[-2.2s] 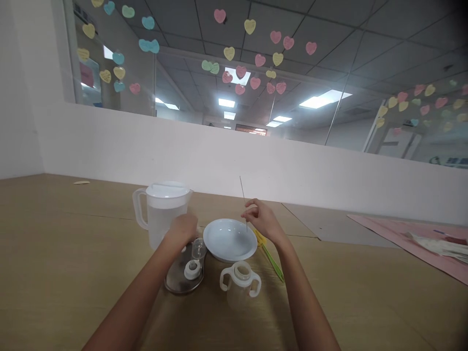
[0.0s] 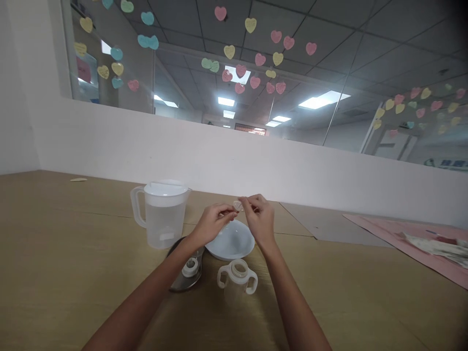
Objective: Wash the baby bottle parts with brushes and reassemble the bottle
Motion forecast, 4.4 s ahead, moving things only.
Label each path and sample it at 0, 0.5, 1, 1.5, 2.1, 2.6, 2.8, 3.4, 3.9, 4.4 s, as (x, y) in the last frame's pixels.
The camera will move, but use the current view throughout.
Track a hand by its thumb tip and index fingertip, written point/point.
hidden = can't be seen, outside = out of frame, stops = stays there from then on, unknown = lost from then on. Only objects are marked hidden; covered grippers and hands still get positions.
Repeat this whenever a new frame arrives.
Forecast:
thin wire straw brush: hidden (296, 199) (241, 228) (235, 232) (225, 242) stops
white screw collar with nipple: (190, 267) (190, 267) (190, 267) (190, 267) (190, 267) (191, 266) (192, 266) (212, 227) (222, 221) (239, 220)
bottle straw with round top disc: (235, 207) (239, 220) (233, 215) (234, 220) (234, 242) (242, 222) (243, 229) (244, 237) (237, 268) (237, 273)
left hand: (237, 214)/(239, 216) (239, 220)/(241, 225) (233, 217)/(235, 223) (228, 223)/(221, 233) (202, 255)/(207, 244) unknown
right hand: (248, 198)/(242, 203) (307, 193)/(301, 194) (252, 221)/(254, 214) (231, 217)/(229, 216) (240, 249)/(235, 245) (238, 212)/(237, 219) (238, 224)/(240, 233) (240, 236)/(241, 242) (247, 258)/(235, 248) (229, 231)/(222, 209)

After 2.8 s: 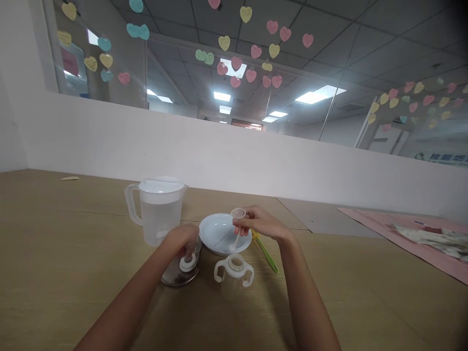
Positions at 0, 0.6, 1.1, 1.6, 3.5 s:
white screw collar with nipple: (188, 262) (208, 223) (217, 217) (234, 215) (261, 214)
bottle straw with round top disc: (238, 224) (239, 233) (233, 263) (233, 268) hidden
left hand: (187, 259)/(189, 255) (208, 217)/(212, 222) (216, 212)/(221, 214) (232, 213)/(233, 217) unknown
right hand: (233, 220)/(236, 229) (235, 232)/(237, 237) (242, 253)/(231, 244) (224, 226)/(217, 205) (250, 204)/(257, 210)

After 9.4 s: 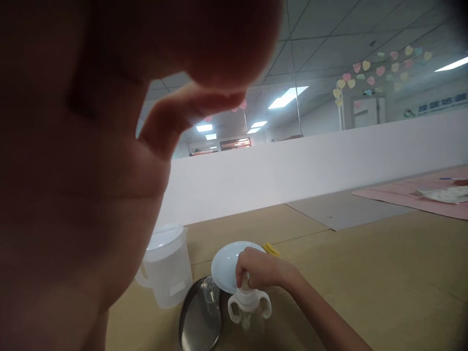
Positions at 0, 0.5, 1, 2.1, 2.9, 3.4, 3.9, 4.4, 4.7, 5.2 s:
clear dome bottle cap: (210, 291) (210, 291) (210, 291) (210, 291) (210, 291) (210, 291) (213, 295) (212, 276) (226, 259) (244, 284)
right hand: (249, 286)/(237, 288) (252, 281)/(240, 287) (251, 284)/(239, 286) (250, 290)/(249, 289) (246, 308)/(233, 284) (237, 303)/(236, 281) (239, 308)/(235, 277) (218, 298)/(208, 255) (231, 273)/(222, 248) (255, 299)/(237, 281)

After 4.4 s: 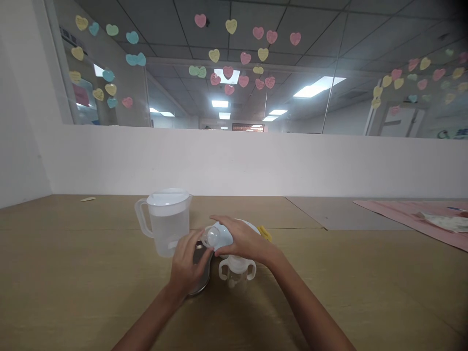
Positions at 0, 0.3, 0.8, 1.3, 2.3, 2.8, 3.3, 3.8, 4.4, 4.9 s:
clear dome bottle cap: (212, 236) (229, 223) (238, 248) (238, 249) (236, 250) (234, 251) (240, 249) (236, 248) (236, 247) (240, 238)
left hand: (206, 248)/(203, 231) (223, 265)/(212, 236) (235, 273)/(231, 248) (236, 274)/(233, 252) (237, 273)/(235, 252) (236, 273)/(233, 251) (232, 274)/(225, 248) (236, 287)/(231, 253) (234, 287)/(233, 256) (232, 288)/(233, 254)
right hand: (214, 254)/(209, 219) (229, 237)/(224, 215) (245, 262)/(231, 246) (245, 263)/(232, 248) (244, 267)/(231, 246) (243, 270)/(231, 248) (248, 260)/(234, 226) (237, 271)/(228, 245) (236, 267)/(229, 249) (236, 259)/(229, 239)

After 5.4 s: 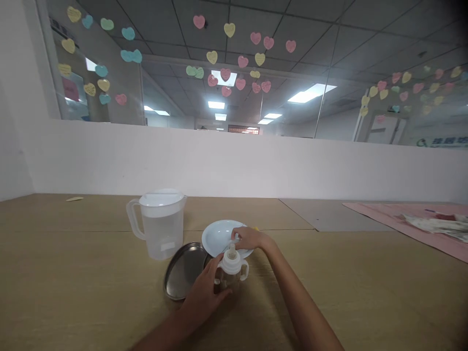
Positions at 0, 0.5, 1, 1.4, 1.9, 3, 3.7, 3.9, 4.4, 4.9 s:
white screw collar with nipple: (231, 260) (231, 263) (229, 261) (232, 260) (243, 212) (237, 215) (228, 227) (218, 241) (221, 243) (221, 243)
left hand: (228, 291)/(226, 255) (226, 288)/(226, 255) (225, 287)/(228, 257) (226, 288)/(228, 256) (236, 277)/(224, 236) (247, 223)/(245, 204) (234, 234)/(232, 224) (219, 247)/(220, 236) (148, 193)/(146, 196) unknown
right hand: (232, 250)/(232, 241) (223, 266)/(228, 254) (236, 276)/(221, 259) (233, 251)/(233, 248) (252, 206)/(250, 203) (241, 205)/(242, 203) (242, 214)/(244, 222) (244, 240)/(244, 237) (280, 192)/(273, 188) (281, 200)/(276, 190)

